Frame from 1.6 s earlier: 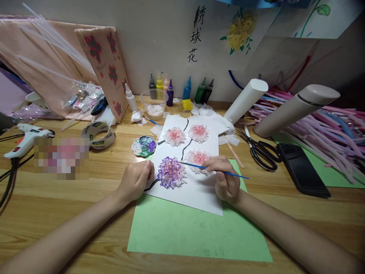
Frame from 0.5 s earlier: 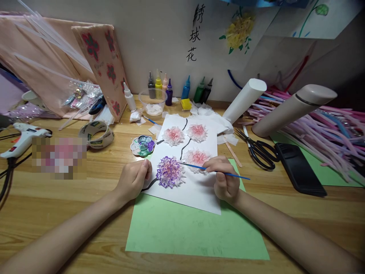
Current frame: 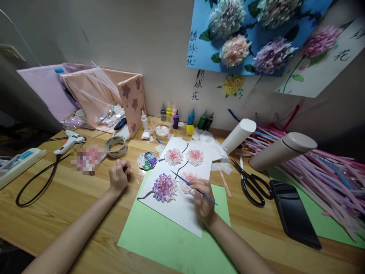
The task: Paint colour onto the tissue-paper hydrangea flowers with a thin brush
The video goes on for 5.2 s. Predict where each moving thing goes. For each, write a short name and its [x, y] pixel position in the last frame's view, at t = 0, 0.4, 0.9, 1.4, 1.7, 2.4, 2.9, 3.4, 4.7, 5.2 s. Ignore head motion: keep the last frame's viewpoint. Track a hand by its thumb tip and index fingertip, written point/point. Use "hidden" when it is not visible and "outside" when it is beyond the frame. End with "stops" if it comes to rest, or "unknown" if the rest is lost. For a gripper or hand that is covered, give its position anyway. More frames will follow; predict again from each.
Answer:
thin blue paintbrush: [194, 187] [203, 182] [169, 152] [148, 150] [151, 150] [198, 182] [197, 188] [201, 186] [171, 159] [200, 191]
left hand: [121, 160]/[129, 174] [124, 165]/[130, 179] [128, 162]/[132, 180] [132, 165]/[135, 183] [133, 166]/[135, 184] [145, 170]/[141, 189] [146, 170]/[142, 189] [146, 170]/[142, 189] [148, 177]/[141, 189] [146, 176]/[139, 189]
right hand: [198, 191]/[191, 188] [206, 186]/[201, 183] [170, 151]/[166, 154] [147, 151]/[146, 154] [149, 151]/[147, 153] [199, 183]/[193, 183] [196, 189]/[190, 188] [201, 187]/[194, 187] [173, 161]/[168, 161] [200, 193]/[195, 191]

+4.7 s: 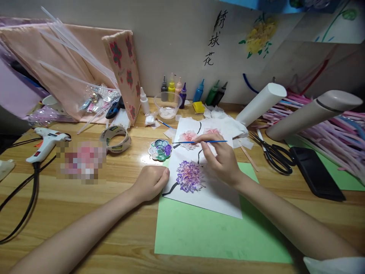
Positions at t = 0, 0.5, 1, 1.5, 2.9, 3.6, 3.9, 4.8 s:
thin blue paintbrush: [200, 142] [242, 174] [243, 175] [237, 171] [239, 175] [237, 173] [231, 158] [212, 141]
right hand: [203, 145]/[196, 145] [242, 176]/[237, 175] [240, 176]/[235, 175] [236, 174]/[231, 171] [234, 175]/[229, 174] [236, 175]/[230, 174] [238, 162]/[226, 161] [213, 141]/[201, 145]

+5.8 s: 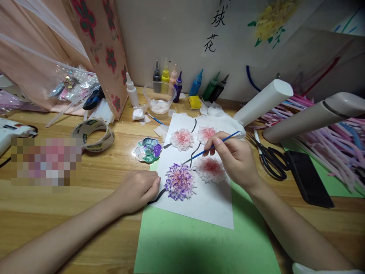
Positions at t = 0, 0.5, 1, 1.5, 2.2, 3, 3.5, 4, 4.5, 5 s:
thin blue paintbrush: [211, 148] [223, 145] [208, 157] [207, 157] [205, 157] [204, 157] [190, 152] [183, 155] [183, 158] [210, 154]
right hand: [215, 137]/[208, 151] [220, 138]/[211, 151] [206, 152]/[200, 163] [206, 152]/[200, 163] [205, 152]/[199, 162] [203, 154]/[197, 164] [192, 155]/[182, 155] [186, 158]/[176, 159] [187, 160]/[177, 161] [211, 148]/[205, 159]

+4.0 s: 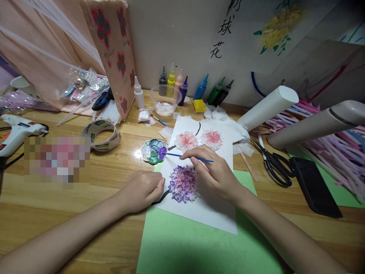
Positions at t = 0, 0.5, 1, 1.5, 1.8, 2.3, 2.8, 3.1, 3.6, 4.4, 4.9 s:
thin blue paintbrush: [189, 158] [188, 160] [215, 157] [210, 158] [216, 156] [191, 157] [204, 155] [245, 176] [235, 181] [231, 180] [234, 182]
right hand: [191, 160]/[182, 161] [193, 162]/[183, 163] [217, 152]/[210, 162] [211, 153]/[204, 163] [216, 152]/[208, 162] [194, 160]/[184, 160] [209, 158]/[198, 157] [247, 179]/[236, 175] [238, 183]/[230, 181] [234, 181]/[226, 180] [236, 183]/[229, 184]

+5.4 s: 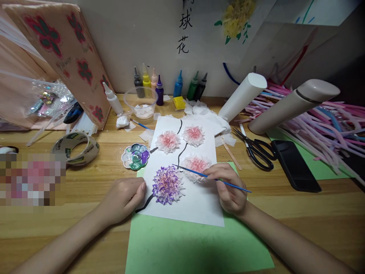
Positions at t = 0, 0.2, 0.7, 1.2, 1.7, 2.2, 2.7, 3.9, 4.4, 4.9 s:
thin blue paintbrush: [212, 178] [212, 178] [214, 177] [160, 159] [176, 155] [221, 190] [216, 189] [214, 182] [177, 162] [156, 164]
right hand: [216, 181]/[208, 180] [216, 180]/[207, 179] [219, 179]/[211, 180] [161, 160]/[154, 163] [180, 157]/[171, 159] [226, 193]/[218, 194] [222, 190]/[214, 192] [221, 183]/[212, 184] [187, 169]/[173, 170] [160, 161]/[154, 169]

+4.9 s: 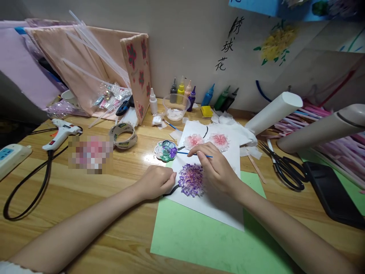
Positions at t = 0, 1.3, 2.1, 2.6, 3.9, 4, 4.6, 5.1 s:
thin blue paintbrush: [193, 155] [246, 183] [203, 156] [195, 154] [249, 189] [249, 190] [246, 188] [246, 188]
right hand: [198, 152]/[189, 159] [247, 184]/[240, 186] [207, 159]/[200, 161] [195, 155]/[191, 159] [253, 191]/[244, 193] [254, 192]/[245, 193] [253, 191]/[243, 192] [252, 190]/[243, 191]

